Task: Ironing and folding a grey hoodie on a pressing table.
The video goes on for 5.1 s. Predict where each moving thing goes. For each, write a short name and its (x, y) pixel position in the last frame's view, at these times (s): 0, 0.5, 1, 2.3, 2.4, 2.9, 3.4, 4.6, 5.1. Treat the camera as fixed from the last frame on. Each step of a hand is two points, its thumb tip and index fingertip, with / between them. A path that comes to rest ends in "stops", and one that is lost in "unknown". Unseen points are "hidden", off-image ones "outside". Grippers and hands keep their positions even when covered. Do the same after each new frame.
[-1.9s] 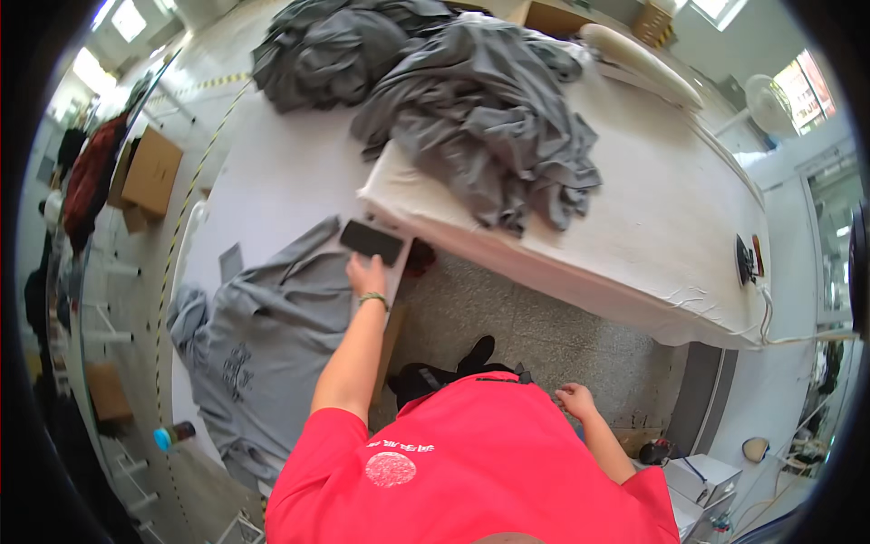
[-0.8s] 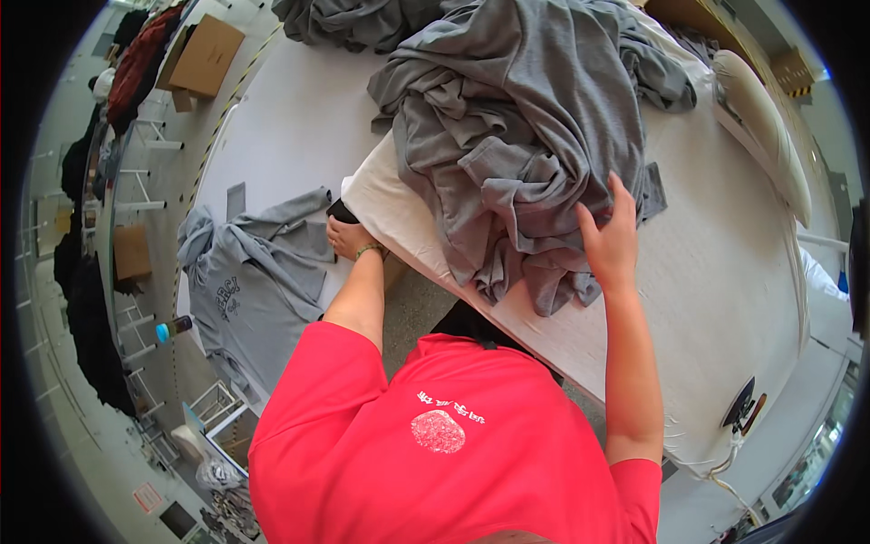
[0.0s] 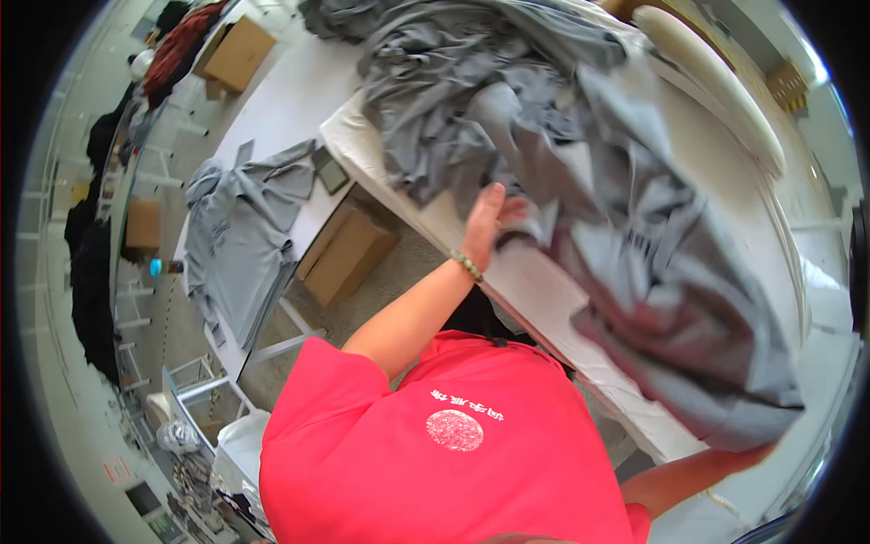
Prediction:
grey hoodie: (639, 252) (658, 340) (647, 289) (642, 328) (630, 324) (673, 328) (679, 385) (736, 245) (686, 239)
left hand: (504, 192)/(507, 191) (643, 187)/(645, 174) (510, 81)/(491, 63) (706, 418)/(722, 410) (708, 422)/(723, 416) (707, 373)/(731, 345) (691, 372)/(721, 381) (806, 198)/(814, 189) (689, 242)/(695, 233)
right hand: (771, 397)/(775, 383) (775, 425)/(778, 413) (721, 471)/(726, 455) (702, 408)/(711, 404) (667, 419)/(680, 408) (764, 423)/(775, 413) (754, 458)/(762, 452) (832, 353)/(836, 353) (791, 337)/(793, 334)

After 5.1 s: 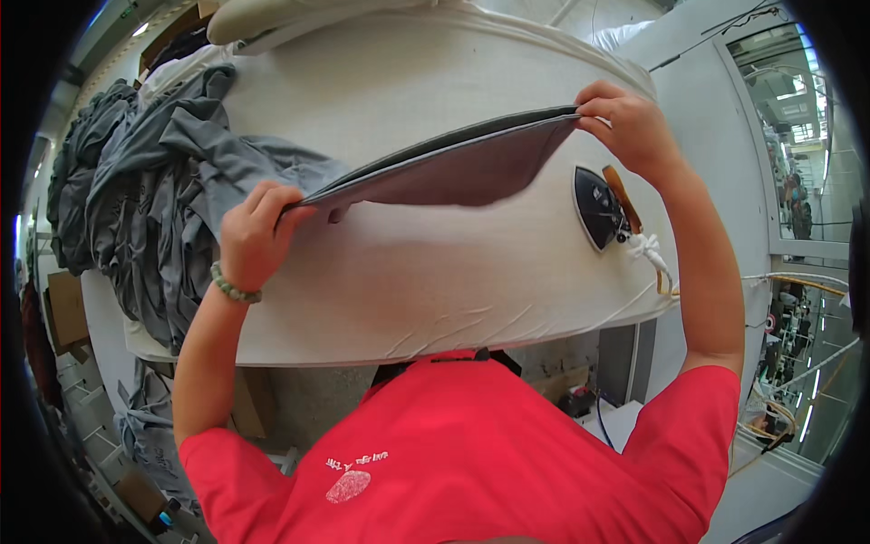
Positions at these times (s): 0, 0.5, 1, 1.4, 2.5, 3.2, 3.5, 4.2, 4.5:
grey hoodie: (333, 184) (348, 167) (379, 243) (379, 242) (383, 249) (383, 249) (383, 249) (383, 249) (375, 251)
black steam iron with wooden handle: (602, 207) (602, 207) (602, 207) (602, 207) (591, 210) (564, 233) (517, 263) (534, 235) (484, 217)
left hand: (303, 205)/(294, 196) (347, 203)/(341, 195) (425, 320)/(423, 315) (495, 249)/(503, 234) (531, 275)/(531, 239) (529, 275)/(529, 244) (463, 328)/(459, 302) (406, 198)/(393, 196) (401, 196)/(388, 199)
right hand: (582, 121)/(583, 115) (570, 110)/(573, 105) (559, 235)/(558, 228) (505, 184)/(517, 170) (606, 211)/(616, 195) (577, 226)/(578, 211) (526, 261)/(527, 245) (539, 222)/(551, 218) (492, 218)/(501, 210)

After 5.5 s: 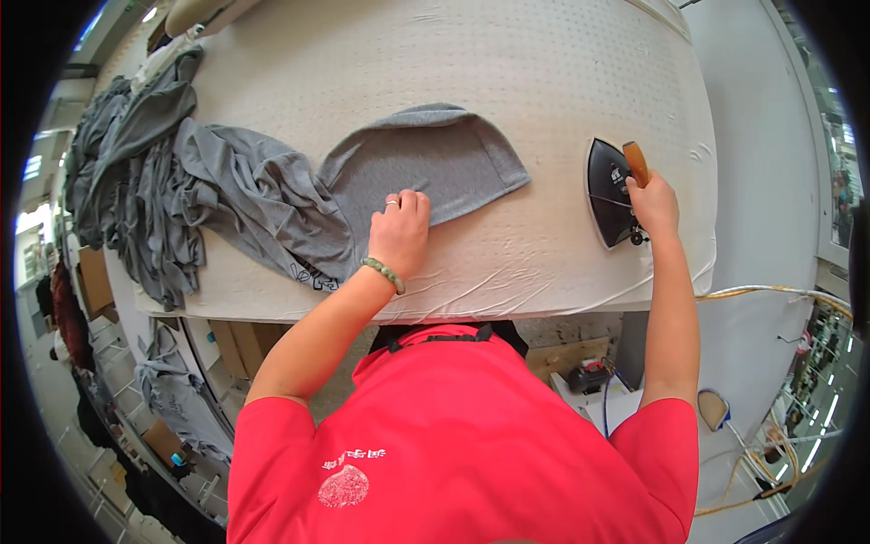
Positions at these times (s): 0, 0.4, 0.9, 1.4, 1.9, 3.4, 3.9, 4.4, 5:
grey hoodie: (324, 193) (318, 204) (277, 212) (274, 213) (251, 199) (291, 10) (285, 171) (313, 155) (294, 188)
black steam iron with wooden handle: (616, 190) (609, 183) (514, 199) (342, 180) (611, 164) stops
left hand: (422, 225)/(423, 200) (453, 151)/(452, 142) (300, 302)/(310, 288) (309, 320)/(315, 305) (325, 222)/(341, 226) (59, 262)/(59, 227) (290, 236)/(309, 239) (305, 206)/(303, 200) (275, 234)/(274, 252)
right hand: (629, 179)/(639, 179) (626, 172)/(632, 177) (511, 197)/(517, 177) (335, 176)/(345, 163) (619, 156)/(631, 150) (672, 36)/(661, 1) (589, 233)/(583, 215) (597, 222)/(609, 210) (575, 243)/(585, 244)

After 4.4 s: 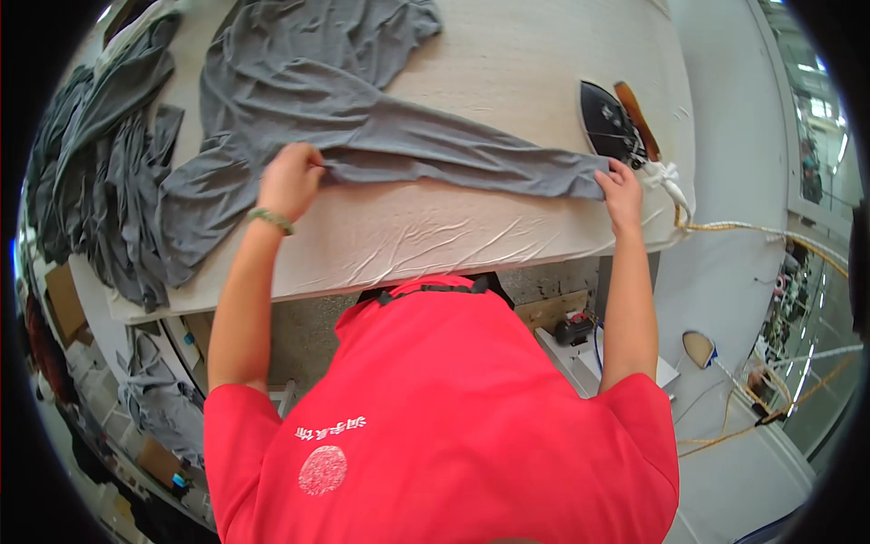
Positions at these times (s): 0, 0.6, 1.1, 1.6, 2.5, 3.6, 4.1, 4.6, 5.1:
grey hoodie: (326, 106) (297, 145) (286, 129) (300, 175) (326, 85) (262, 173) (251, 163) (251, 163) (278, 157)
left hand: (309, 165)/(308, 158) (272, 201)/(269, 223) (196, 178)/(210, 185) (254, 235)/(263, 228) (62, 233)/(69, 185) (285, 246)/(278, 241) (354, 175)/(361, 151) (369, 167)/(369, 138) (414, 169)/(413, 141)
right hand: (597, 173)/(605, 162) (576, 193)/(583, 194) (569, 194)/(568, 193) (563, 228)/(558, 216) (665, 139)/(653, 122) (567, 186)/(558, 166) (446, 200)/(456, 159) (440, 182)/(446, 148) (563, 171)/(566, 163)

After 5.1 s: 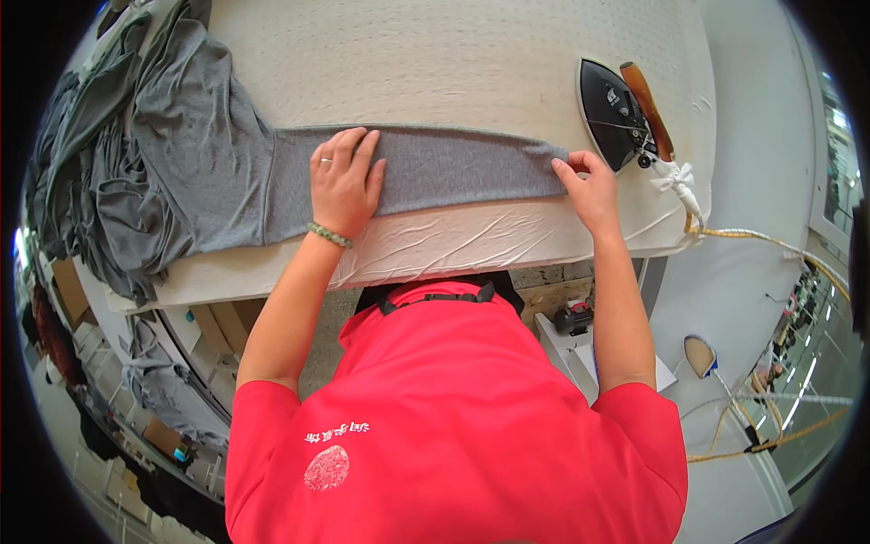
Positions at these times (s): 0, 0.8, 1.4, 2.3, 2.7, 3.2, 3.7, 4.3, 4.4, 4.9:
grey hoodie: (231, 163) (230, 165) (232, 177) (232, 177) (232, 177) (232, 177) (232, 177) (204, 154) (178, 151) (406, 226)
black steam iron with wooden handle: (620, 114) (620, 114) (620, 114) (592, 174) (573, 155) (386, 142) (276, 172) (593, 117) (624, 116) (645, 117)
left hand: (382, 163)/(378, 133) (528, 172)/(533, 143) (548, 187)/(550, 144) (549, 182)/(558, 129) (497, 164)/(494, 131) (321, 156)/(300, 137) (283, 266)/(267, 250) (160, 200)/(170, 185) (144, 171)/(147, 157) (202, 337)/(215, 283)
right hand: (559, 163)/(564, 154) (545, 178)/(542, 144) (601, 152)/(603, 138) (606, 178)/(603, 148) (580, 150)/(582, 130) (398, 128)/(409, 105) (311, 164)/(301, 141) (610, 113)/(619, 102) (635, 113)/(644, 105) (589, 59)/(556, 56)

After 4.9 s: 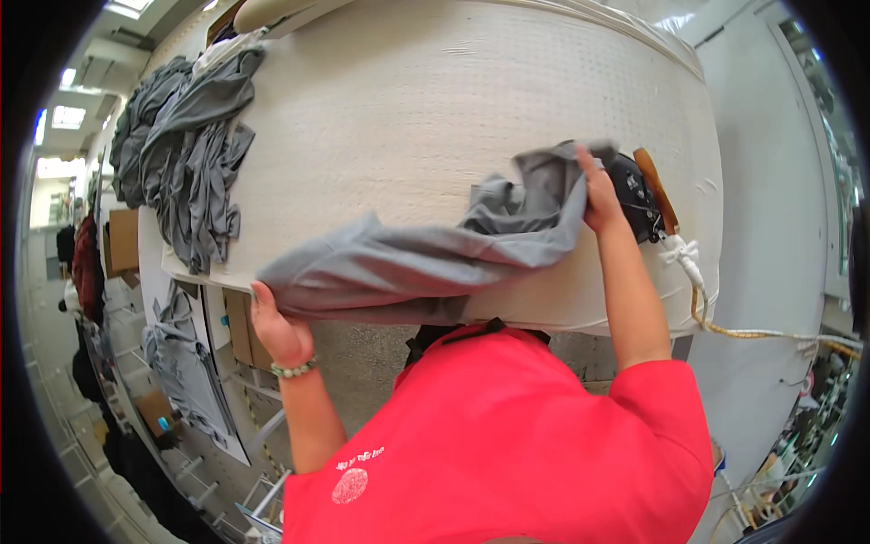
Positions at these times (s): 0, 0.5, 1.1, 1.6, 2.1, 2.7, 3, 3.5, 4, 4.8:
grey hoodie: (415, 261) (223, 265) (321, 220) (325, 215) (310, 218) (275, 200) (329, 198) (336, 190) (315, 192) (312, 193)
left hand: (245, 285)/(269, 259) (41, 279)/(55, 247) (331, 169)/(334, 153) (360, 170)/(355, 159) (324, 173)/(319, 168) (199, 150)/(196, 148) (348, 134)/(344, 132) (360, 123)/(354, 118) (365, 219)/(377, 207) (359, 225)/(367, 216)
right hand: (584, 147)/(562, 148) (556, 170)/(535, 181) (572, 263)/(580, 258) (561, 230)/(573, 230) (561, 223)/(572, 232) (537, 252)/(553, 212) (572, 253)/(576, 241) (577, 239)/(586, 221) (570, 234)/(574, 224) (583, 229)/(593, 211)

